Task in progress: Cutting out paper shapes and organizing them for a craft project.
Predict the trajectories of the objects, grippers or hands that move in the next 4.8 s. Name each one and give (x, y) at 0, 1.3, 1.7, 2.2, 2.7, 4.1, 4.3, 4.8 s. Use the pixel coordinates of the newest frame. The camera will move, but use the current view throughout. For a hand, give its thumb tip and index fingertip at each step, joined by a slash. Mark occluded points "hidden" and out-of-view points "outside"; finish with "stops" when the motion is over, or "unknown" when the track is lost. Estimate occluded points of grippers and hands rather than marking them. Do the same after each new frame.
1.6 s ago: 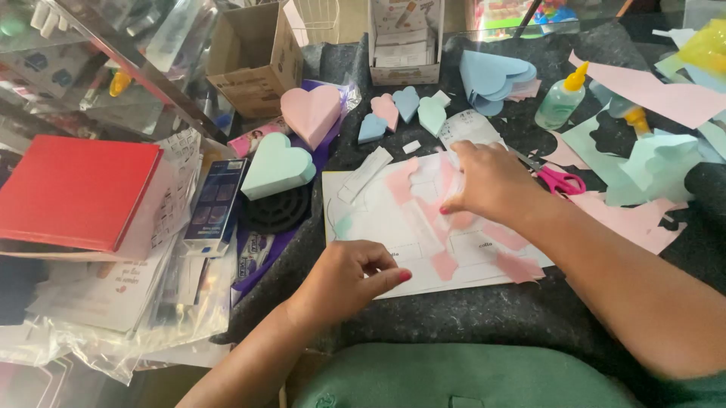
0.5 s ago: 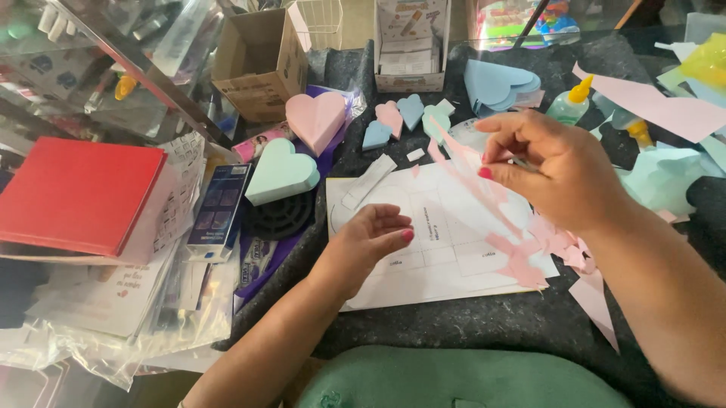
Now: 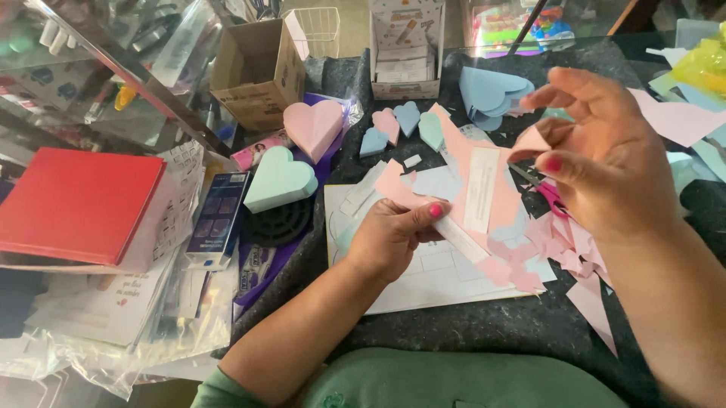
pink paper cutout with white text labels: (467, 204) (469, 213) (472, 206) (422, 178) (425, 180) (416, 186) stops
pink-handled scissors: (542, 188) (542, 188) (542, 188) (542, 188) (546, 186) (495, 196) stops
left hand: (435, 209)/(444, 207) (456, 231)/(453, 226) (458, 228)/(456, 220) (419, 195)/(425, 198) (422, 198)/(424, 195) (407, 199)/(410, 193) stops
right hand: (551, 170)/(562, 76) (479, 176)/(504, 195) (496, 165)/(499, 167) (587, 143)/(583, 127) (570, 210)/(565, 199) (511, 217)/(488, 189) stops

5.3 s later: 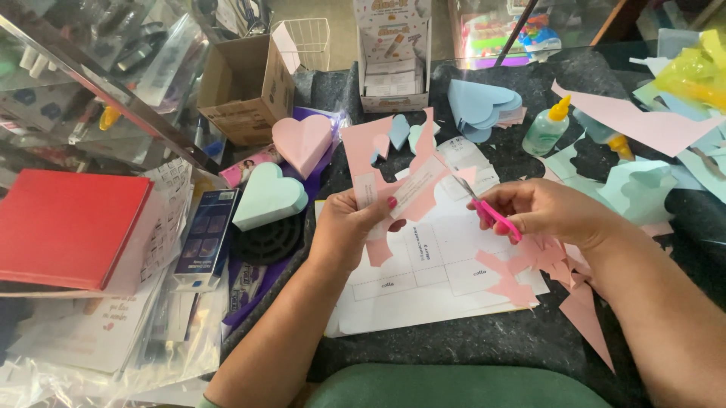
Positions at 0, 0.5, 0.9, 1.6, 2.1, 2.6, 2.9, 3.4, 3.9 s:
pink paper cutout with white text labels: (397, 189) (405, 195) (402, 194) (398, 190) (399, 193) (403, 194) (406, 198) (410, 181) (406, 170)
left hand: (389, 203)/(394, 204) (407, 209)/(406, 210) (403, 206)/(403, 207) (398, 205)/(396, 203) (396, 206)/(395, 205) (398, 209)/(398, 205) (404, 213)/(403, 211) (407, 206)/(400, 208) (374, 183)/(376, 187)
right hand: (500, 226)/(476, 209) (479, 224)/(463, 203) (483, 222)/(469, 205) (486, 223)/(474, 204) (489, 226)/(477, 206) (487, 231)/(475, 206) (485, 229)/(472, 206) (483, 216)/(475, 193) (477, 223)/(469, 200)

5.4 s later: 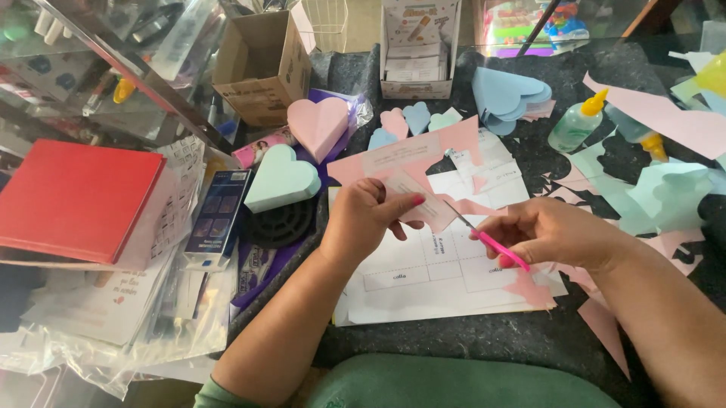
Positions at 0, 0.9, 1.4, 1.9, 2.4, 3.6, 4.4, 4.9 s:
pink paper cutout with white text labels: (413, 170) (415, 173) (415, 172) (415, 172) (412, 170) (424, 178) (434, 190) (434, 189)
pink-handled scissors: (482, 236) (482, 237) (482, 236) (482, 235) (480, 231) (473, 232) stops
left hand: (417, 198)/(407, 208) (418, 207)/(412, 207) (417, 206)/(413, 207) (418, 206)/(412, 205) (416, 204)/(411, 202) (428, 212)/(419, 215) (426, 201)/(425, 212) (428, 201)/(429, 208)
right hand: (501, 265)/(474, 242) (499, 265)/(475, 241) (498, 264)/(474, 238) (495, 266)/(474, 239) (502, 257)/(476, 235) (491, 259)/(470, 231) (486, 254)/(472, 235) (483, 252)/(472, 233)

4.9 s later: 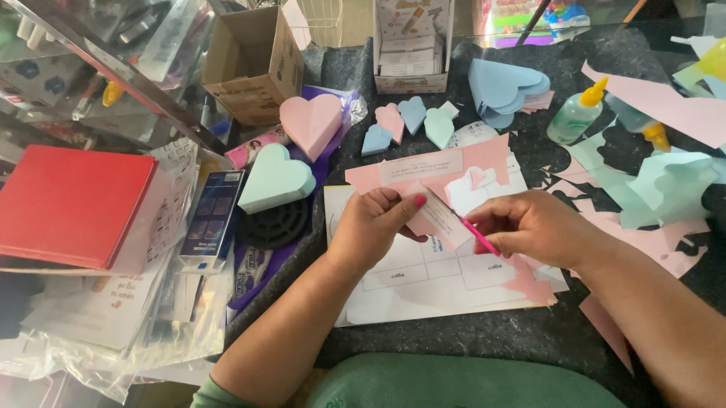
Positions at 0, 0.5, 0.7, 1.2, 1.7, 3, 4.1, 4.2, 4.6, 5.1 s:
pink paper cutout with white text labels: (429, 185) (430, 185) (430, 185) (428, 184) (432, 187) (434, 187) (406, 152) (404, 151) (409, 155) (415, 157)
pink-handled scissors: (467, 224) (466, 223) (466, 224) (468, 226) (467, 225) (469, 224) (516, 197) (503, 211) (463, 232) (460, 228)
left hand: (423, 197)/(425, 203) (425, 198)/(427, 207) (426, 199)/(427, 208) (424, 198)/(425, 207) (428, 202)/(427, 210) (428, 207)/(420, 199) (381, 173)/(382, 172) (381, 171)/(381, 170) (388, 177)/(392, 177) (396, 181)/(400, 181)
right hand: (481, 247)/(469, 228) (480, 247)/(467, 227) (478, 252)/(466, 231) (481, 251)/(469, 232) (480, 248)/(470, 230) (484, 245)/(472, 228) (529, 222)/(510, 205) (518, 232)/(494, 220) (473, 264)/(456, 234) (474, 256)/(454, 229)

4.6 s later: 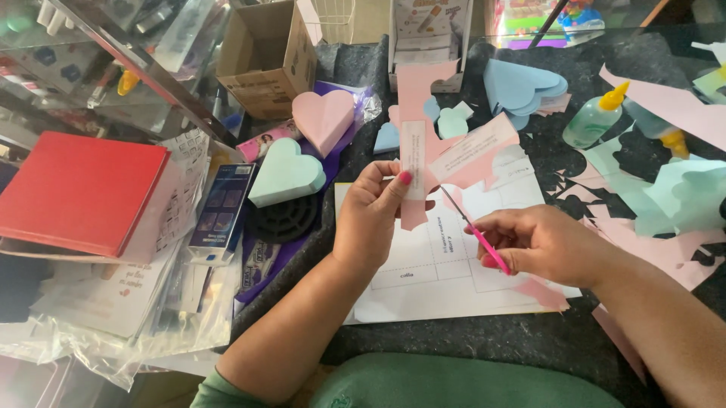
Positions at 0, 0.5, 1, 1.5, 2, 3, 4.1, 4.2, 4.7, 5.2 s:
pink paper cutout with white text labels: (425, 152) (432, 154) (433, 154) (433, 155) (434, 155) (434, 156) (408, 158) (408, 160) stops
left hand: (404, 173)/(407, 173) (412, 178)/(415, 179) (414, 180)/(416, 180) (415, 181)/(415, 180) (417, 178)/(419, 181) (421, 178)/(419, 181) (402, 173)/(407, 176) (403, 172)/(408, 176) (414, 177)/(414, 180) (410, 177)/(410, 182)
right hand: (487, 265)/(469, 234) (488, 257)/(468, 228) (489, 256)/(464, 228) (486, 255)/(466, 232) (479, 250)/(465, 229) (481, 247)/(468, 229) (486, 265)/(467, 230) (496, 265)/(469, 235) (480, 263)/(465, 240) (480, 259)/(466, 242)

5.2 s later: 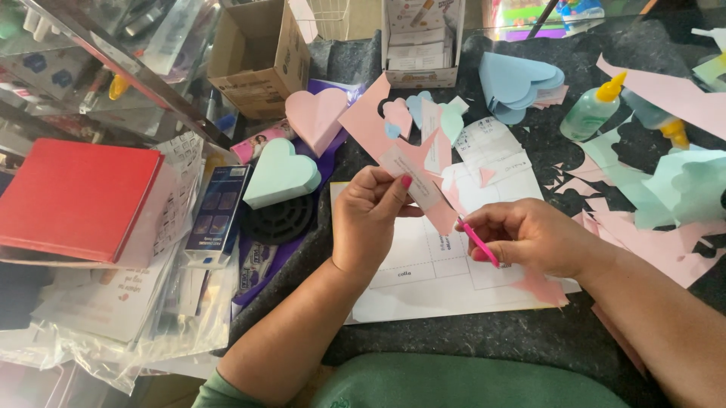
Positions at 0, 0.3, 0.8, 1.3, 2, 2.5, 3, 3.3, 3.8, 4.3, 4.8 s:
pink paper cutout with white text labels: (406, 161) (405, 160) (416, 164) (413, 165) (418, 169) (419, 174) (421, 184) (421, 185) (426, 188) (433, 193) (427, 197)
pink-handled scissors: (467, 228) (467, 227) (468, 228) (469, 225) (469, 228) (472, 231) (471, 232) (471, 232) (470, 230) (471, 227) (485, 206)
left hand: (405, 175)/(405, 181) (405, 176)/(406, 181) (419, 187)/(416, 190) (416, 185)/(415, 189) (427, 191)/(427, 195) (430, 191)/(425, 188) (419, 184)/(416, 194) (419, 185)/(418, 193) (423, 190)/(423, 197) stops
right hand: (478, 257)/(464, 239) (478, 253)/(464, 238) (477, 259)/(463, 236) (479, 251)/(466, 233) (473, 249)/(461, 228) (476, 245)/(464, 228) (477, 252)/(461, 232) (478, 251)/(465, 230) (475, 248)/(463, 228) (478, 244)/(468, 226) (491, 240)/(477, 215)

